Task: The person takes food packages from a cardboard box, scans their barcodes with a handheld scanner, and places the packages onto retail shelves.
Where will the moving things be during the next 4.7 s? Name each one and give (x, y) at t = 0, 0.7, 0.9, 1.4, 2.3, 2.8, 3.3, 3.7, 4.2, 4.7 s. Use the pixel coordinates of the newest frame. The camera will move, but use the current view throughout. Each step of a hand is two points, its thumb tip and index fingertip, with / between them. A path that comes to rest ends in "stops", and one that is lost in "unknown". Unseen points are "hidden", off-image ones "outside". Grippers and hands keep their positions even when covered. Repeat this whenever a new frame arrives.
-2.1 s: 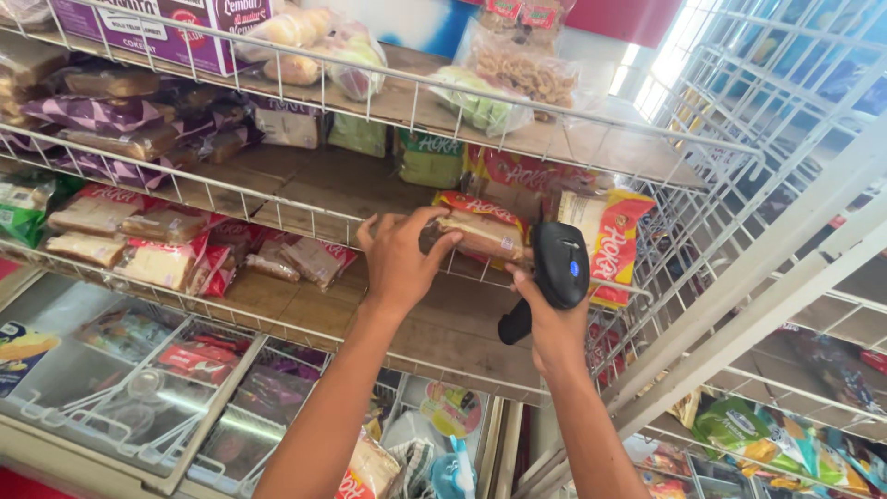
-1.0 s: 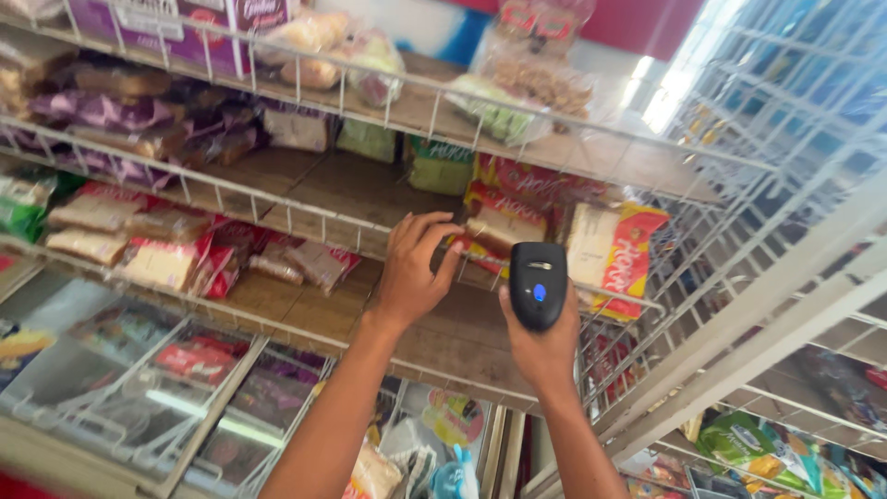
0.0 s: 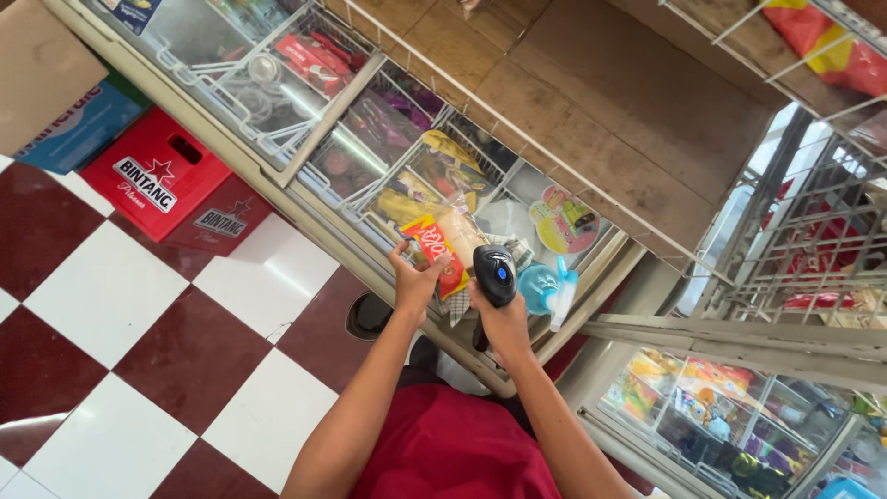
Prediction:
black handheld barcode scanner: (495, 276) (505, 272) (512, 275) (550, 266) (563, 262) (528, 300) (496, 317) (503, 319) (620, 311) (773, 274)
red-yellow Aoka bread pack: (443, 248) (434, 253) (436, 273) (460, 292) (441, 273) (431, 259) (439, 259) (443, 256) (527, 309) (640, 265)
left hand: (446, 255)/(411, 240) (432, 253)/(419, 235) (435, 271)/(432, 260) (431, 288)/(432, 248) (438, 263)/(451, 247) (432, 256)/(446, 238) (438, 249)/(469, 242) (443, 252)/(468, 242) (511, 299)/(515, 266) (541, 249)/(543, 197)
right hand: (470, 287)/(471, 285) (475, 280)/(479, 265) (488, 282)/(486, 271) (503, 298)/(521, 274) (512, 271)/(529, 260) (491, 312)/(496, 303) (460, 334)/(466, 329) (465, 333)/(472, 324) (605, 328)/(616, 281) (701, 273)/(732, 249)

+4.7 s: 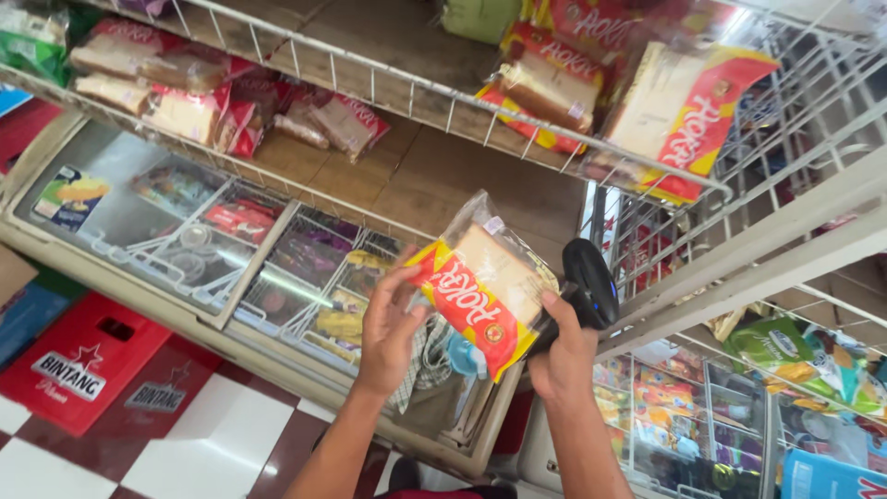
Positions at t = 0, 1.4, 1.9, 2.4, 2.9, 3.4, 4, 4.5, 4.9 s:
black handheld barcode scanner: (586, 286) (631, 123) (609, 128) (611, 138) (704, 403) outside outside outside outside
red-yellow Aoka bread pack: (480, 288) (582, 56) (592, 51) (601, 51) (601, 51) hidden hidden hidden hidden
left hand: (428, 308)/(417, 271) (542, 68)/(541, 56) (531, 62)/(539, 46) (535, 79)/(551, 46) (669, 343)/(676, 340) outside outside outside outside
right hand: (546, 299)/(561, 280) (593, 137)/(624, 117) (584, 146)/(620, 110) (577, 146)/(629, 113) (652, 375)/(672, 358) outside outside outside outside

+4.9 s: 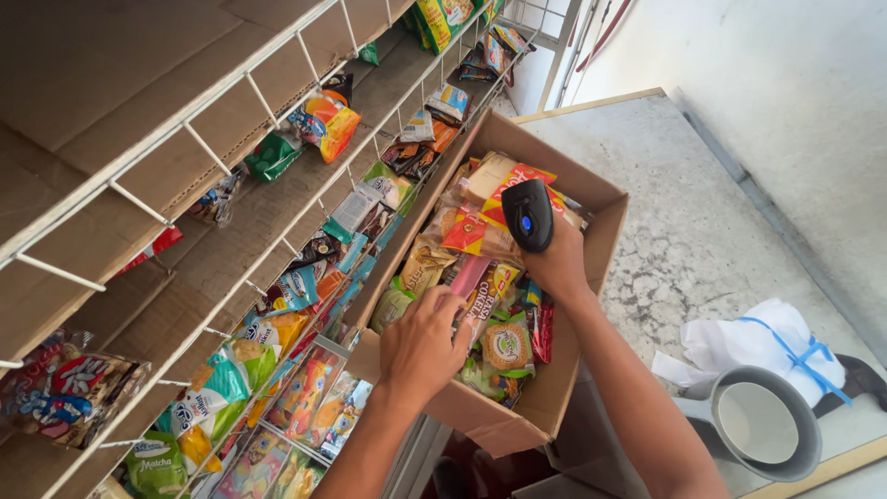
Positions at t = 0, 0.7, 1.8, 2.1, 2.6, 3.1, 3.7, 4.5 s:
black handheld barcode scanner: (528, 215) (507, 231) outside outside outside outside outside outside
red-yellow Aoka bread pack: (464, 230) (458, 235) outside outside outside outside outside outside
red-yellow Aoka bread pack: (504, 187) (504, 189) outside outside outside outside outside outside
left hand: (468, 318)/(459, 308) (462, 299)/(471, 292) outside outside outside outside outside outside
right hand: (523, 236)/(530, 220) (493, 256)/(516, 218) outside outside outside outside outside outside

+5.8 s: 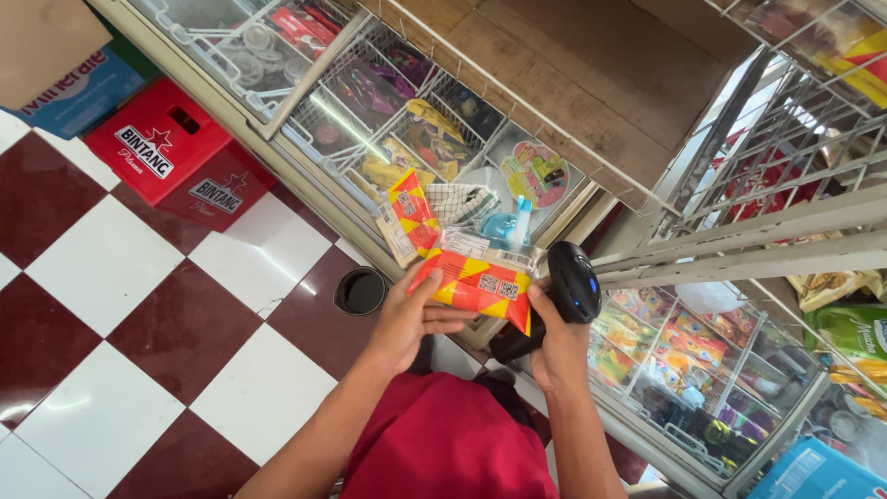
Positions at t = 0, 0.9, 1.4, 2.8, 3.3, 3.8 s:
black handheld barcode scanner: (570, 284) (558, 299) (513, 317) (728, 215) outside outside
red-yellow Aoka bread pack: (477, 281) (470, 258) (454, 234) (591, 104) outside outside
left hand: (432, 271)/(445, 256) (464, 271)/(471, 260) (452, 248)/(462, 232) (583, 169)/(569, 127) outside outside
right hand: (533, 291)/(544, 280) (518, 307)/(529, 301) (480, 331)/(484, 327) (652, 193)/(701, 175) outside outside

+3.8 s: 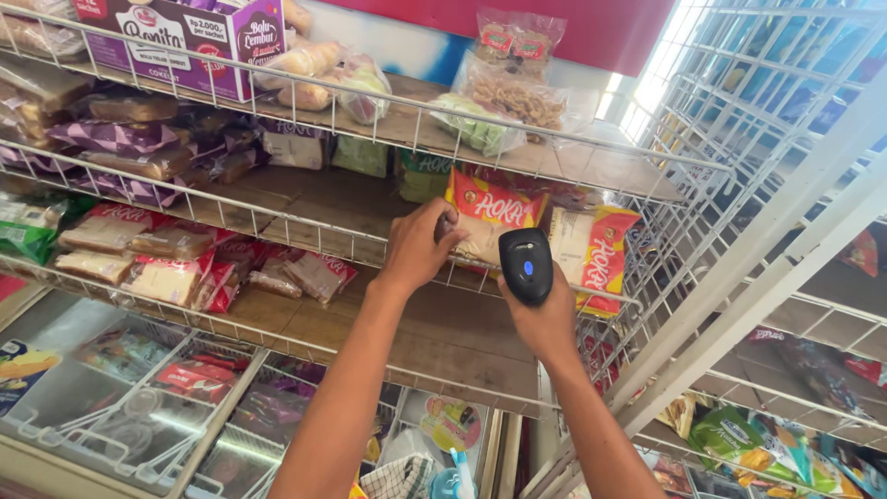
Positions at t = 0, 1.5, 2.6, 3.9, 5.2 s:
black handheld barcode scanner: (525, 265) (442, 486) outside outside (587, 424)
red-yellow Aoka bread pack: (492, 219) (477, 269) stops
red-yellow Aoka bread pack: (356, 491) (356, 491) outside outside (548, 462)
left hand: (467, 231)/(446, 220) (332, 473)/(326, 469) outside outside outside/(486, 487)
right hand: (502, 279)/(524, 260) outside/(418, 494) outside outside (542, 437)/(553, 407)

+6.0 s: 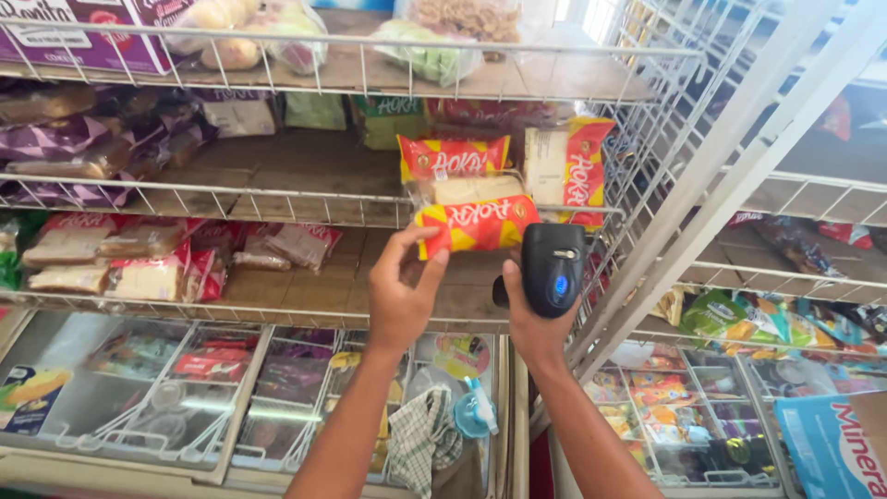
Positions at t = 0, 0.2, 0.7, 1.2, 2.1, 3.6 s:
black handheld barcode scanner: (552, 269) (530, 220) (518, 171) (509, 165) (772, 490) outside
red-yellow Aoka bread pack: (473, 215) (466, 168) (471, 140) (471, 153) hidden hidden
left hand: (446, 255)/(434, 229) (431, 195)/(426, 179) (441, 138)/(430, 123) (438, 138)/(443, 120) (734, 447)/(735, 450) outside
right hand: (511, 265)/(532, 245) (496, 224)/(513, 213) (492, 184)/(533, 142) (493, 183)/(507, 145) (728, 476)/(740, 466) outside

